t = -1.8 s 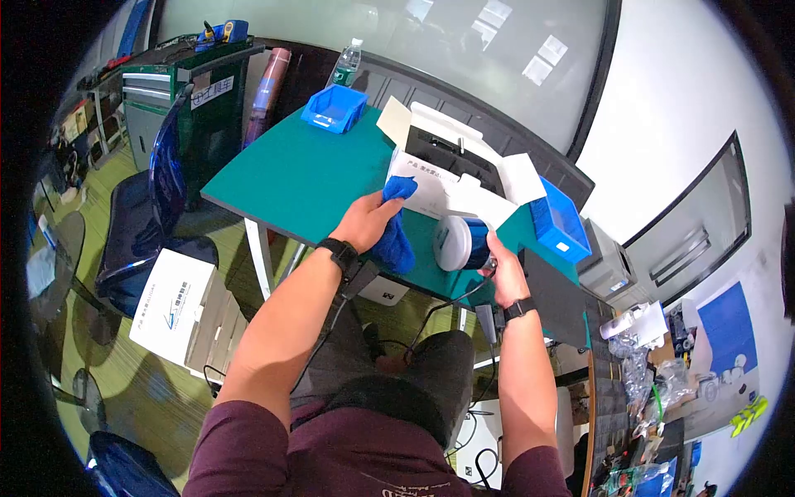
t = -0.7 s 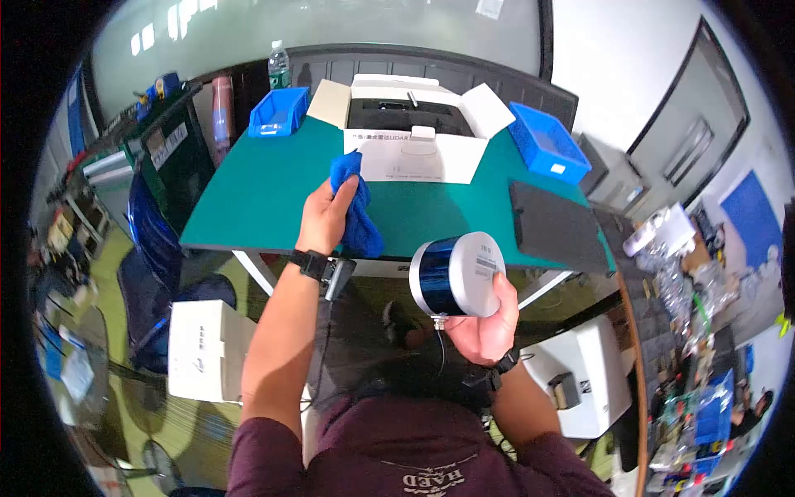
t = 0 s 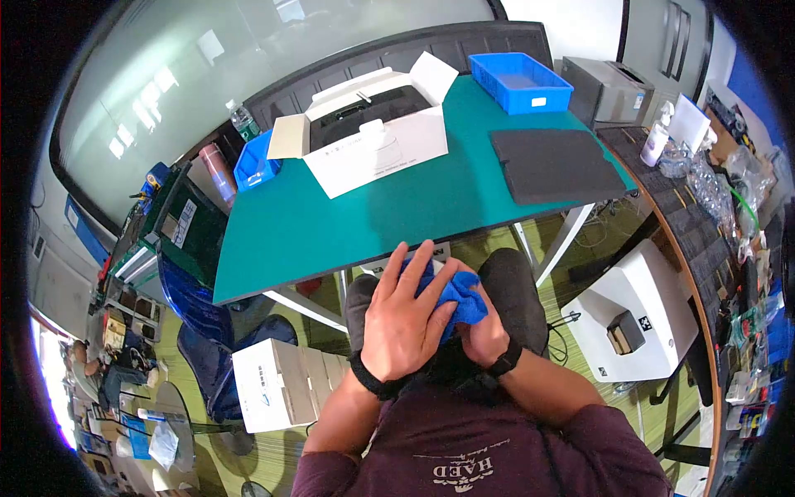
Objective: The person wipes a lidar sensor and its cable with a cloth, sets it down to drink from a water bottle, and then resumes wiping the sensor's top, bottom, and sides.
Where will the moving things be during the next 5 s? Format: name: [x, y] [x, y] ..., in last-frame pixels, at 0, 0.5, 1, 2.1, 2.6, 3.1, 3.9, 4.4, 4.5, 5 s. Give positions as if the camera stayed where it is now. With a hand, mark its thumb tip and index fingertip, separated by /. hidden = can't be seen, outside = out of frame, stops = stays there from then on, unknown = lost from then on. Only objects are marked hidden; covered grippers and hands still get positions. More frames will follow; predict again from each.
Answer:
white and blue cylindrical lidar sensor with cable: [429, 292] [425, 315] [431, 308] [421, 316] [301, 319] [390, 319] [390, 328] [407, 304] [401, 311] [410, 317]
blue cleaning cloth: [457, 298] [405, 321] [405, 321] [394, 310] [283, 340] [347, 335] [332, 330] [365, 317] [353, 323] [356, 308]
left hand: [452, 309]/[447, 264] [397, 318]/[397, 286] [380, 316]/[396, 292] [394, 330]/[403, 298] [272, 335]/[288, 303] [339, 342]/[366, 297] [320, 327]/[363, 297] [358, 312]/[392, 282] [350, 313]/[388, 284] [352, 308]/[402, 281]
right hand: [467, 285]/[449, 261] [412, 341]/[424, 284] [429, 320]/[430, 283] [417, 328]/[426, 279] [475, 318]/[476, 285] [394, 369]/[408, 278] [433, 340]/[420, 327] [465, 303]/[439, 279] [456, 321]/[431, 300] [446, 312]/[433, 263]

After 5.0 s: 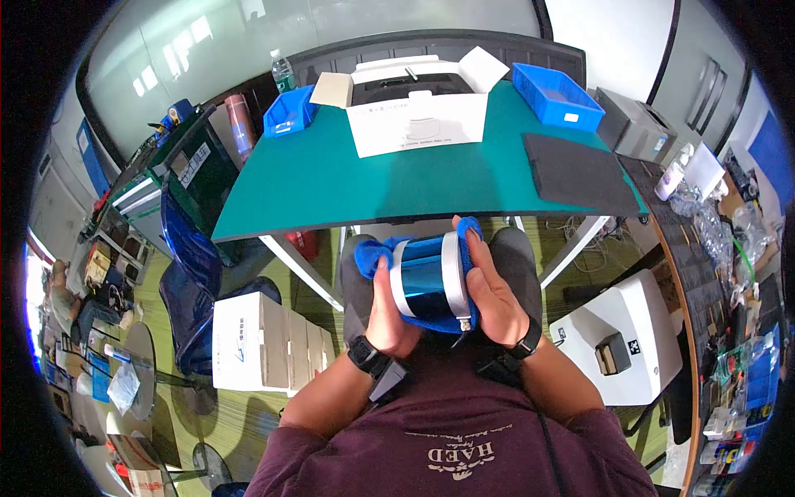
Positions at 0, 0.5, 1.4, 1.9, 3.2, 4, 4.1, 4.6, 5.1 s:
white and blue cylindrical lidar sensor with cable: [430, 277] [452, 267] [462, 274] [468, 269] [376, 280] [398, 285] [406, 291] [419, 305] [434, 322]
blue cleaning cloth: [376, 257] [402, 251] [428, 279] [402, 276] [459, 286] [482, 301] [499, 292] [398, 311] [442, 262]
left hand: [373, 255]/[425, 242] [441, 282]/[415, 226] [431, 217]/[440, 225] [404, 262]/[368, 218] [339, 261]/[395, 241] [348, 280]/[397, 256] [365, 296]/[404, 260] [441, 351]/[426, 256] [438, 363]/[407, 239]
right hand: [470, 275]/[463, 228] [489, 259]/[464, 222] [503, 247]/[468, 235] [509, 244]/[456, 243] [543, 237]/[519, 237] [493, 293]/[494, 286] [525, 275]/[522, 272] [440, 350]/[423, 309] [464, 275]/[462, 268]

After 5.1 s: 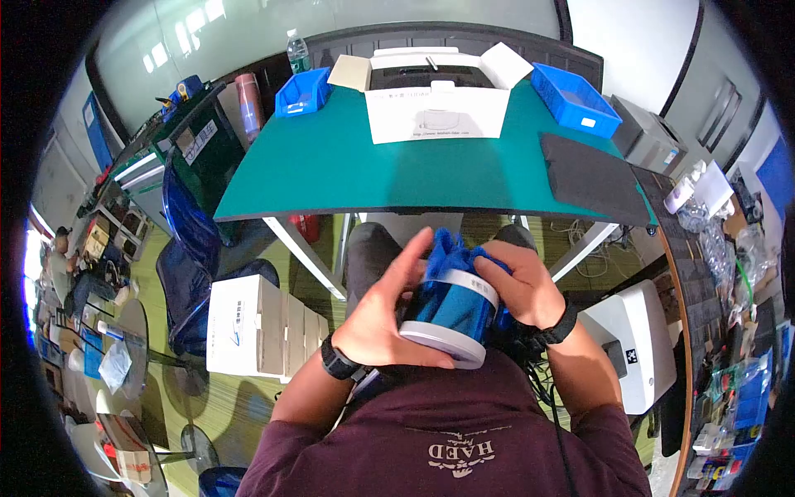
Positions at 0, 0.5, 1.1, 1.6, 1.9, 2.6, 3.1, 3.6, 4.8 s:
white and blue cylindrical lidar sensor with cable: [450, 319] [431, 205] [290, 134] [135, 206] [137, 223] [397, 149] [389, 153] stops
blue cleaning cloth: [457, 257] [470, 277] [489, 251] [650, 231] [676, 243] [611, 258] [571, 245] [469, 233] [530, 248]
left hand: [448, 361]/[426, 231] [413, 219]/[396, 167] [242, 134]/[272, 121] [109, 222]/[122, 206] [115, 232]/[126, 217] [395, 118]/[399, 134] [364, 127]/[354, 133] [436, 265]/[416, 270] [167, 231]/[190, 240]
right hand: [480, 272]/[477, 264] [464, 240]/[441, 212] [475, 267]/[465, 255] [642, 230]/[643, 209] [676, 235]/[673, 225] [622, 263]/[609, 227] [563, 255]/[557, 231] [466, 257]/[457, 236] [524, 252]/[516, 235]

